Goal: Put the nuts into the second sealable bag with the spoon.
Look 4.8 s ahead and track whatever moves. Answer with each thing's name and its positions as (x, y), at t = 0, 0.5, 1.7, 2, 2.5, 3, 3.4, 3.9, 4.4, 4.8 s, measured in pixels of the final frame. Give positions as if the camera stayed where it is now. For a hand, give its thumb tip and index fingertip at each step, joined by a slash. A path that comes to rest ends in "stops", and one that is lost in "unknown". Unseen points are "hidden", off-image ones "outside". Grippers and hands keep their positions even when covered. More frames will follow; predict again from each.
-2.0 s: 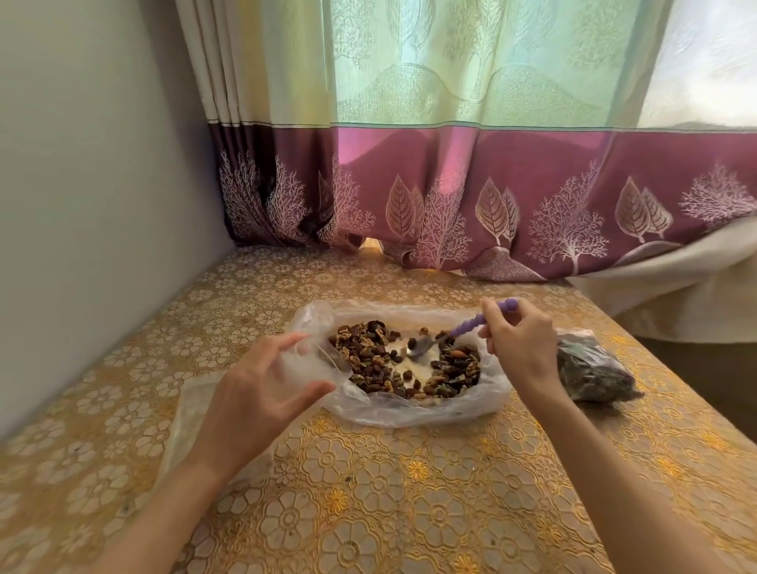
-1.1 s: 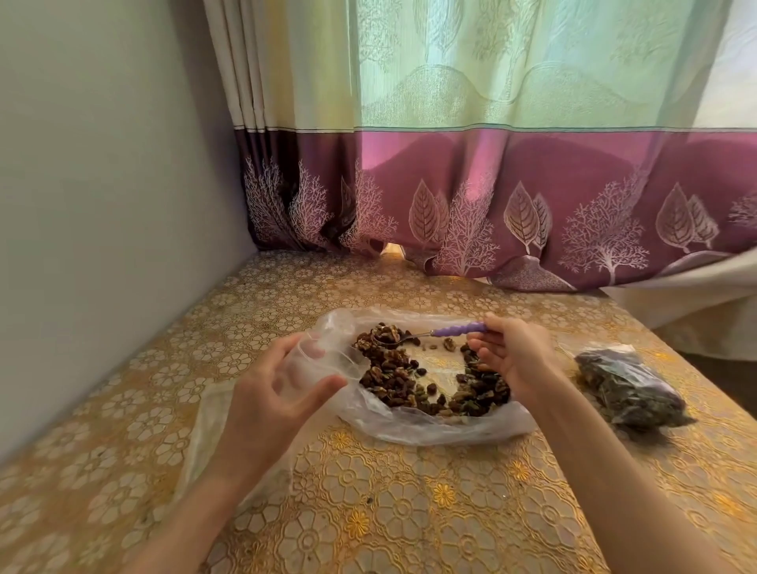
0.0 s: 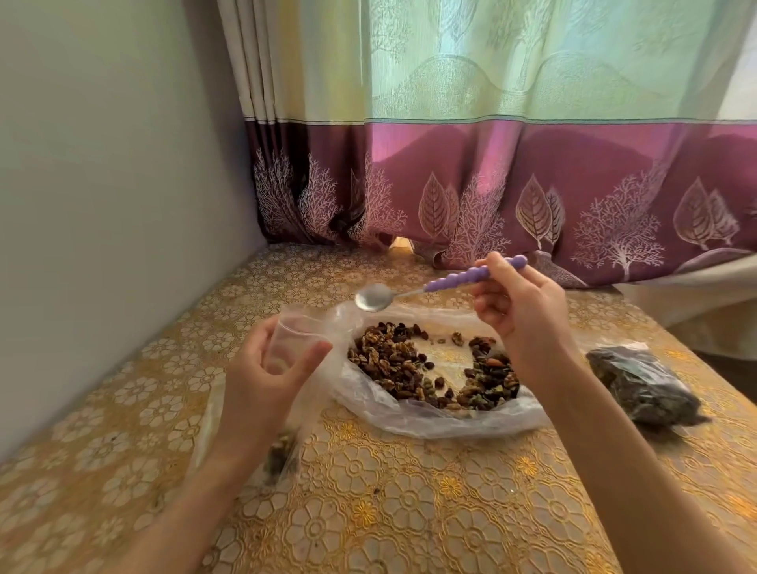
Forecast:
purple-handled metal spoon: (438, 284) (485, 326) (447, 297) (400, 301) (388, 289) (480, 310) (480, 331) (448, 345) (457, 321) (416, 311)
clear sealable bag: (291, 393) (308, 395) (307, 392) (305, 393) (295, 387) (320, 380) (337, 374) (340, 369) (316, 368) (313, 373)
left hand: (331, 350)/(309, 320) (345, 358)/(325, 330) (346, 357)/(329, 330) (342, 356)/(320, 314) (326, 339)/(309, 308) (353, 366)/(319, 306) (369, 419)/(333, 328) (344, 408)/(330, 327) (334, 417)/(306, 331) (333, 417)/(302, 331)
right hand: (484, 256)/(471, 275) (521, 293)/(506, 311) (501, 268)/(484, 287) (449, 262)/(434, 287) (442, 258)/(423, 273) (525, 268)/(509, 291) (515, 288)/(499, 312) (487, 318)/(474, 334) (507, 299)/(492, 315) (467, 279)/(449, 301)

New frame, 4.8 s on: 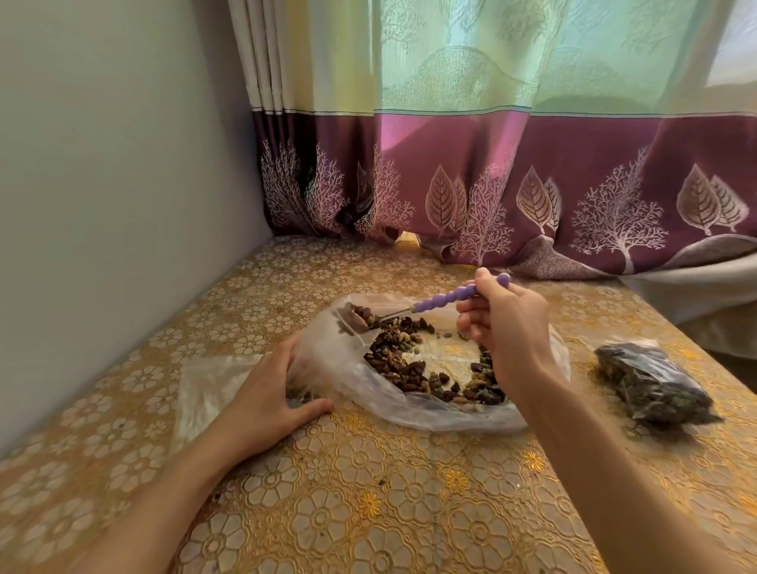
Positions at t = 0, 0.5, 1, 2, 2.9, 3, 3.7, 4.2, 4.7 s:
purple-handled metal spoon: (425, 304) (373, 313) (476, 305) (452, 326) (373, 314) (372, 316) (481, 317) (437, 330) (445, 320)
left hand: (340, 408)/(308, 322) (335, 407)/(303, 318) (335, 408)/(304, 325) (337, 399)/(309, 336) (335, 397)/(310, 330) (333, 398)/(308, 332) (331, 392)/(306, 328) (331, 391)/(307, 331) (330, 390)/(313, 340)
right hand: (477, 272)/(458, 294) (421, 285)/(407, 296) (523, 275)/(504, 292) (498, 307)/(480, 322) (417, 285)/(406, 298) (415, 289)/(403, 295) (515, 279)/(500, 301) (468, 311)/(450, 331) (495, 305)/(479, 314)

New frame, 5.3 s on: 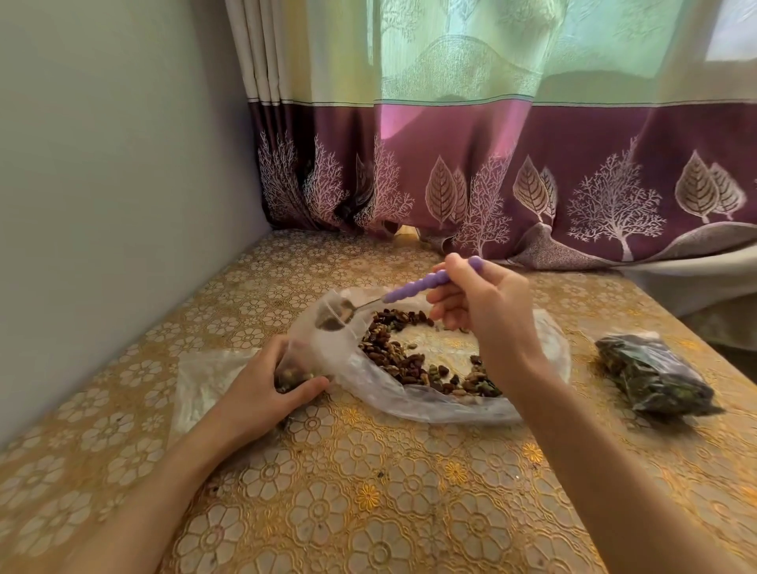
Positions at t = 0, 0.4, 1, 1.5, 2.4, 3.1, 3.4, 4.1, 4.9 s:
purple-handled metal spoon: (399, 293) (402, 286) (489, 315) (454, 335) (444, 289) (411, 280) (469, 299) (435, 332) (447, 291)
right hand: (447, 259)/(430, 283) (454, 257)/(436, 275) (532, 279)/(515, 294) (499, 299)/(479, 316) (503, 267)/(489, 279) (462, 249)/(441, 268) (517, 256)/(499, 279) (479, 303)/(460, 321) (507, 268)/(488, 283)

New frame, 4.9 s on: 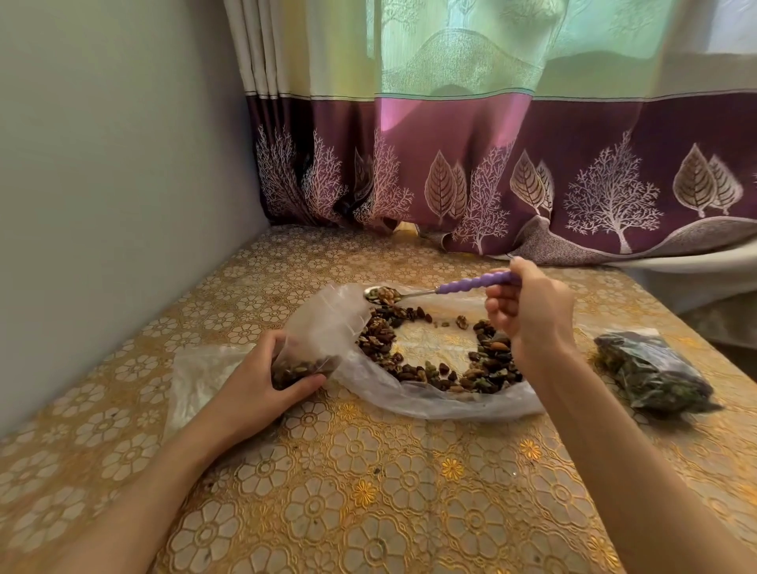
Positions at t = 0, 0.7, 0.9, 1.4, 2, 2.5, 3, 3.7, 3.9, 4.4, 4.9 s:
purple-handled metal spoon: (446, 288) (377, 293) (427, 276) (444, 315) (445, 308) (411, 289) (369, 300) (498, 314) (493, 321) (453, 338) (454, 311)
right hand: (507, 264)/(487, 280) (429, 263)/(407, 275) (490, 239)/(465, 262) (483, 279)/(464, 303) (501, 292)/(481, 301) (474, 250)/(452, 273) (422, 275)/(397, 279) (542, 258)/(522, 284) (535, 266)/(517, 295) (494, 295)/(479, 317) (514, 282)/(495, 297)

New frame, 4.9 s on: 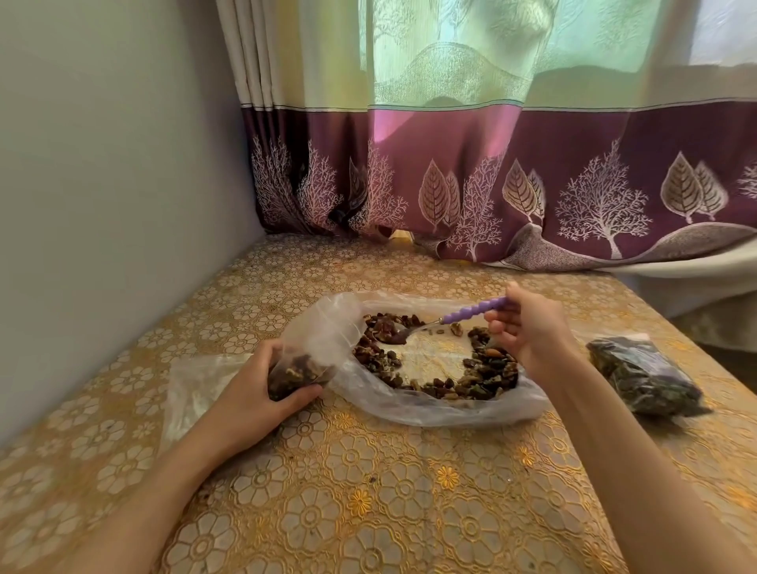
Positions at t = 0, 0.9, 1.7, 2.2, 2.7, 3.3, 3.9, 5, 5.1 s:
purple-handled metal spoon: (448, 318) (384, 280) (518, 313) (513, 333) (497, 340) (439, 294) (379, 297) (430, 335) (427, 339)
clear sealable bag: (303, 361) (289, 363) (297, 362) (302, 362) (304, 366) (317, 369) (304, 369) (284, 360) (287, 361)
left hand: (324, 390)/(304, 342) (316, 371)/(298, 344) (318, 367)/(302, 336) (318, 365)/(303, 345) (329, 380)/(312, 349) (340, 398)/(322, 346) (333, 391)/(317, 351) (312, 365)/(301, 332) (316, 364)/(302, 334)
right hand: (506, 289)/(488, 304) (448, 248)/(418, 265) (569, 254)/(549, 282) (556, 276)/(536, 307) (540, 290)/(521, 321) (503, 243)/(473, 279) (437, 250)/(412, 281) (472, 291)/(451, 322) (469, 298)/(449, 327)

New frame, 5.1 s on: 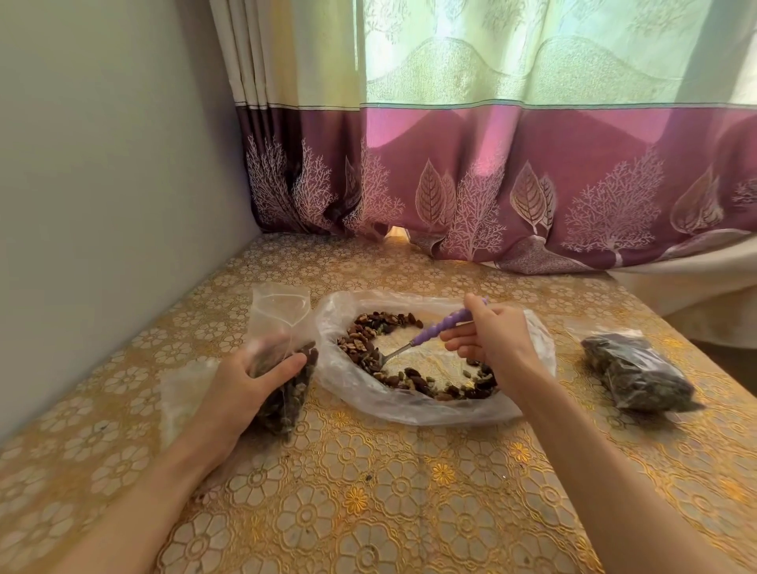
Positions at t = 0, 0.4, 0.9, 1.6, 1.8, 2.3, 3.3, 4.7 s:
purple-handled metal spoon: (422, 337) (424, 335) (429, 299) (346, 277) (349, 273) (456, 308) (423, 324) (388, 266)
left hand: (311, 363)/(297, 333) (309, 370)/(303, 336) (318, 378)/(308, 340) (313, 366)/(306, 334) (309, 363)/(303, 333) stops
right hand: (464, 296)/(444, 325) (474, 310)/(452, 325) (490, 278)/(464, 294) (397, 222)/(374, 260) (406, 222)/(382, 259) (505, 273)/(482, 298) (477, 303)/(457, 319) (457, 231)/(424, 253)

